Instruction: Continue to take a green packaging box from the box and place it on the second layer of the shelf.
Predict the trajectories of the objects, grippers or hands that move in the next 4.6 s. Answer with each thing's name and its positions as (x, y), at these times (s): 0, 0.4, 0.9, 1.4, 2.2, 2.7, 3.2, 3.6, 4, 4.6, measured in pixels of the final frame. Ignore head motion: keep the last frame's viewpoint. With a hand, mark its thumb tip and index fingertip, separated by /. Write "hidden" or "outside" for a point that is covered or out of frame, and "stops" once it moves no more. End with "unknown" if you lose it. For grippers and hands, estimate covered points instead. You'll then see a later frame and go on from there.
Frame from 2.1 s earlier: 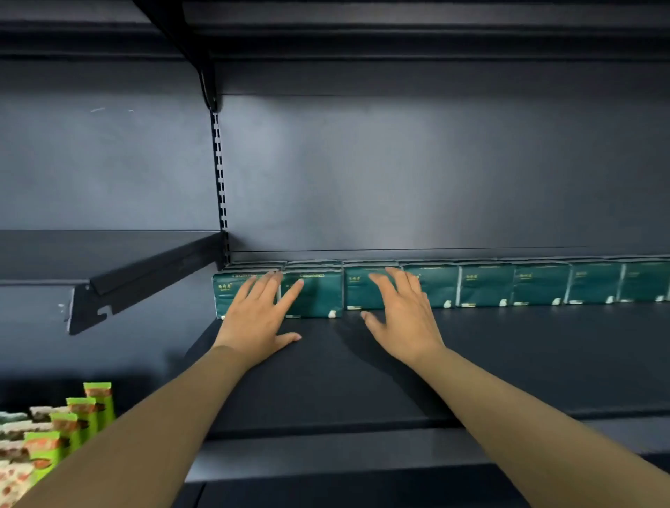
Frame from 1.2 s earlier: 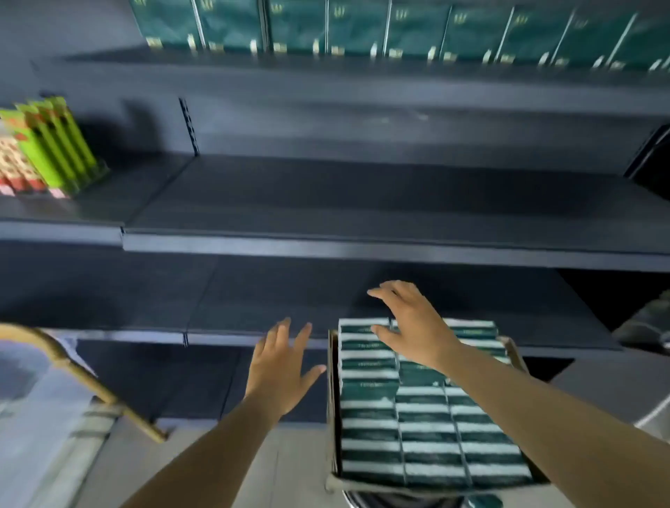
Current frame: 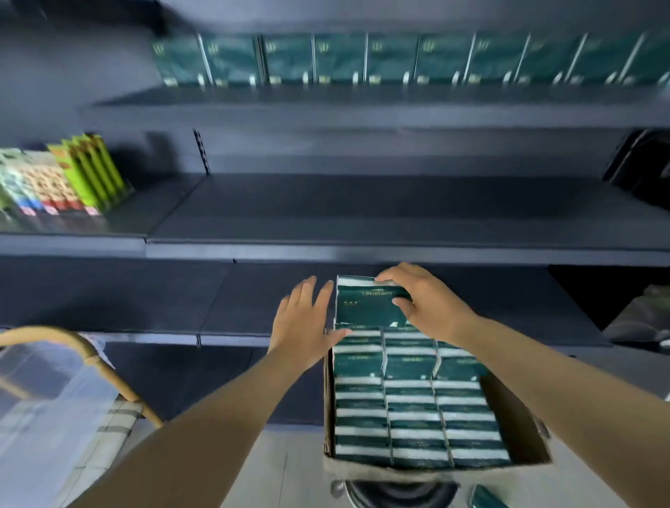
green tissue pack: (372, 304) (376, 110) (299, 41) (276, 61) (286, 65) stops
left hand: (352, 321)/(328, 270) (342, 144)/(303, 64) (280, 68)/(247, 2) (260, 76)/(241, 25) (267, 82)/(251, 35) (262, 90)/(245, 44) (334, 234)/(318, 193) (355, 402)/(338, 362) (351, 412)/(324, 384) (365, 405)/(349, 371)
right hand: (396, 297)/(376, 278) (416, 107)/(384, 80) (328, 31)/(303, 9) (296, 54)/(281, 39) (293, 67)/(299, 33) (326, 80)/(328, 37) (415, 209)/(414, 173) (413, 346)/(408, 316) (417, 377)/(407, 352) (429, 365)/(417, 346)

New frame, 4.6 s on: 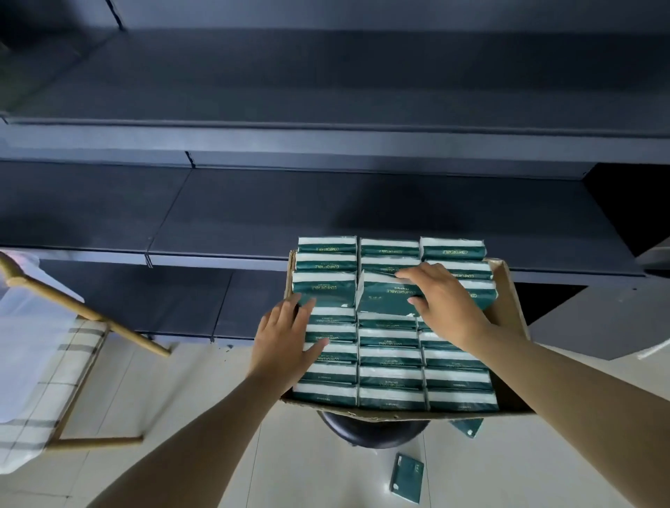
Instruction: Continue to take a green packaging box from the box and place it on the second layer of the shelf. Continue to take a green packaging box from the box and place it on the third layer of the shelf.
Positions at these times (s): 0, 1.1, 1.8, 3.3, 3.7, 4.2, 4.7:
green tissue pack: (389, 294) outside outside outside stops
green tissue pack: (471, 294) (471, 294) (471, 294) (471, 294) (459, 299) (456, 300) (571, 203)
left hand: (326, 343)/(308, 303) outside outside (418, 277)/(379, 227) (407, 365)/(391, 322) (406, 357)/(389, 319) (490, 236)/(461, 162)
right hand: (412, 299)/(398, 275) outside outside (526, 205)/(526, 148) (471, 313)/(465, 280) (481, 304)/(467, 282) (613, 193)/(601, 140)

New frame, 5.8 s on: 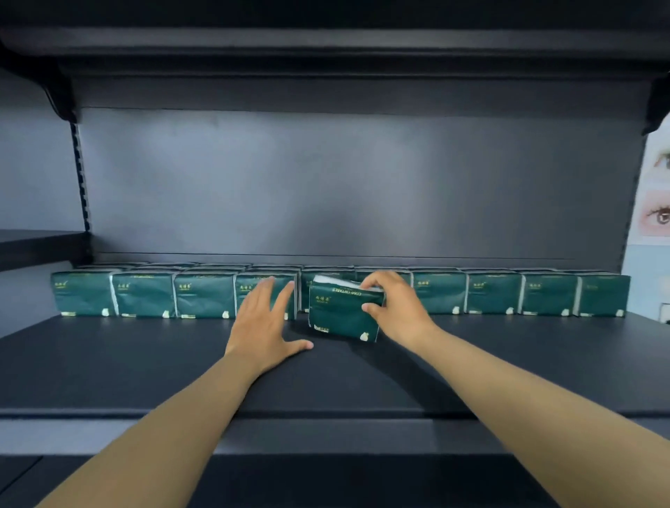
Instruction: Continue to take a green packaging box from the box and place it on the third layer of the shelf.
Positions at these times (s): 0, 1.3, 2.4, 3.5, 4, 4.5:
green tissue pack: (344, 309) (327, 298) stops
green tissue pack: hidden hidden outside outside (574, 376) (422, 310)
left hand: (316, 337)/(291, 273) (326, 342)/(308, 291) outside outside (518, 382)/(456, 296) (402, 328)/(365, 269)
right hand: (365, 302)/(360, 289) (392, 331)/(401, 289) outside outside (615, 365)/(585, 333) (440, 299)/(426, 285)

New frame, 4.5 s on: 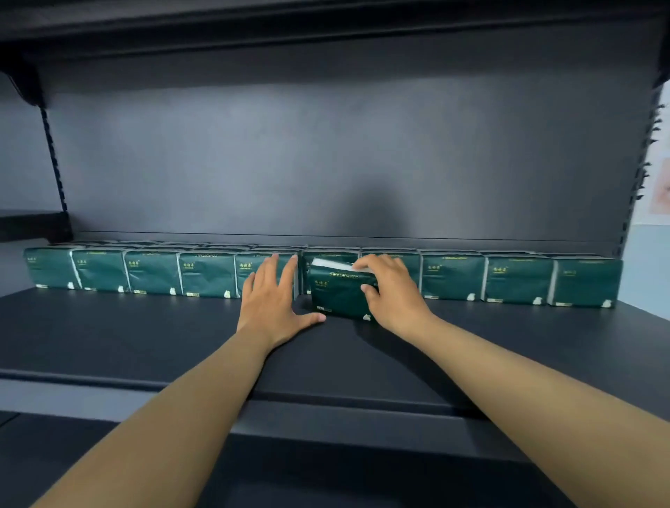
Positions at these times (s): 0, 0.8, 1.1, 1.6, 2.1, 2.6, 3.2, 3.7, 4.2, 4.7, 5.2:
green tissue pack: (343, 290) (324, 277) stops
green tissue pack: outside outside outside outside outside outside outside outside (441, 280) (390, 278) (391, 279)
left hand: (326, 308)/(291, 247) (314, 291)/(290, 242) (318, 304)/(299, 259) outside outside outside outside (407, 485)/(348, 379) (387, 303)/(356, 247) (366, 297)/(343, 245) (349, 302)/(323, 250)
right hand: (363, 279)/(351, 264) (332, 285)/(332, 247) (344, 296)/(349, 264) outside outside outside outside outside/(534, 451) (451, 273)/(441, 257) (400, 281)/(396, 255) (396, 296)/(398, 261)

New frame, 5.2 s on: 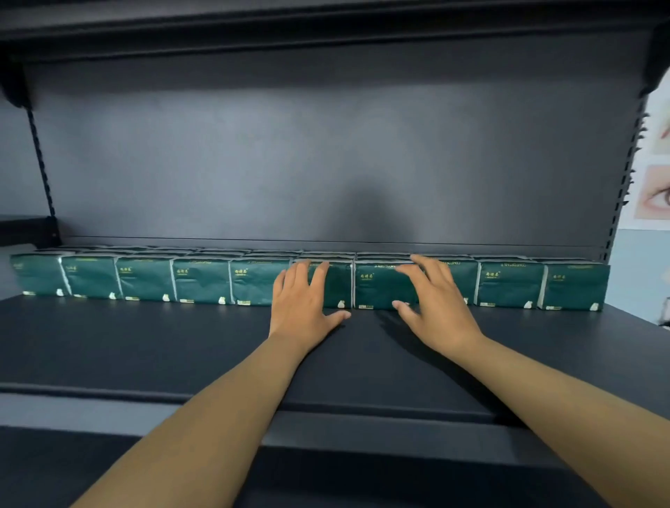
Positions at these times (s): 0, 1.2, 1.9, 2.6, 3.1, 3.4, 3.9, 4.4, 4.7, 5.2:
green tissue pack: outside outside outside outside outside outside (578, 340) (460, 290) (441, 286) (445, 287)
left hand: (346, 309)/(320, 256) outside outside outside outside outside/(385, 421) (526, 349)/(468, 277) (448, 306)/(410, 250) (432, 299)/(401, 247) (431, 300)/(402, 248)
right hand: (393, 302)/(395, 267) outside outside outside outside outside (619, 325)/(595, 300) (477, 276)/(472, 262) (450, 284)/(451, 262) (451, 285)/(454, 260)

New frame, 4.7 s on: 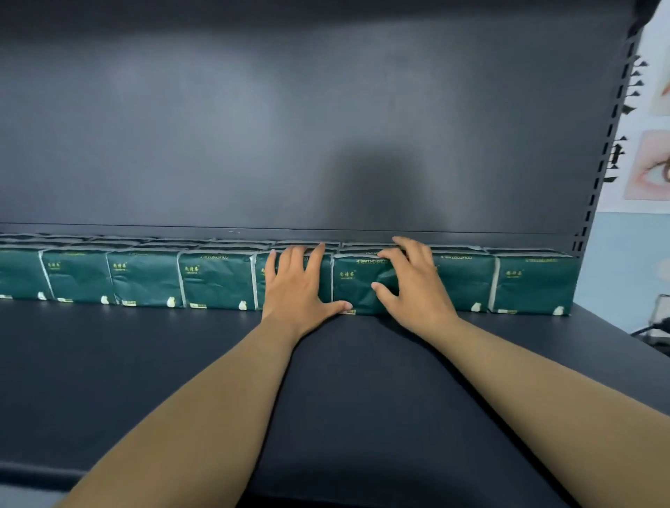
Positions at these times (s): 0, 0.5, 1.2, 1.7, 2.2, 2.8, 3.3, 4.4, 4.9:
left hand: (354, 300)/(318, 236) (351, 302)/(318, 237) outside outside outside outside outside outside outside/(145, 467)
right hand: (376, 282)/(381, 253) (374, 284)/(382, 252) outside/(31, 424) outside outside outside outside unknown

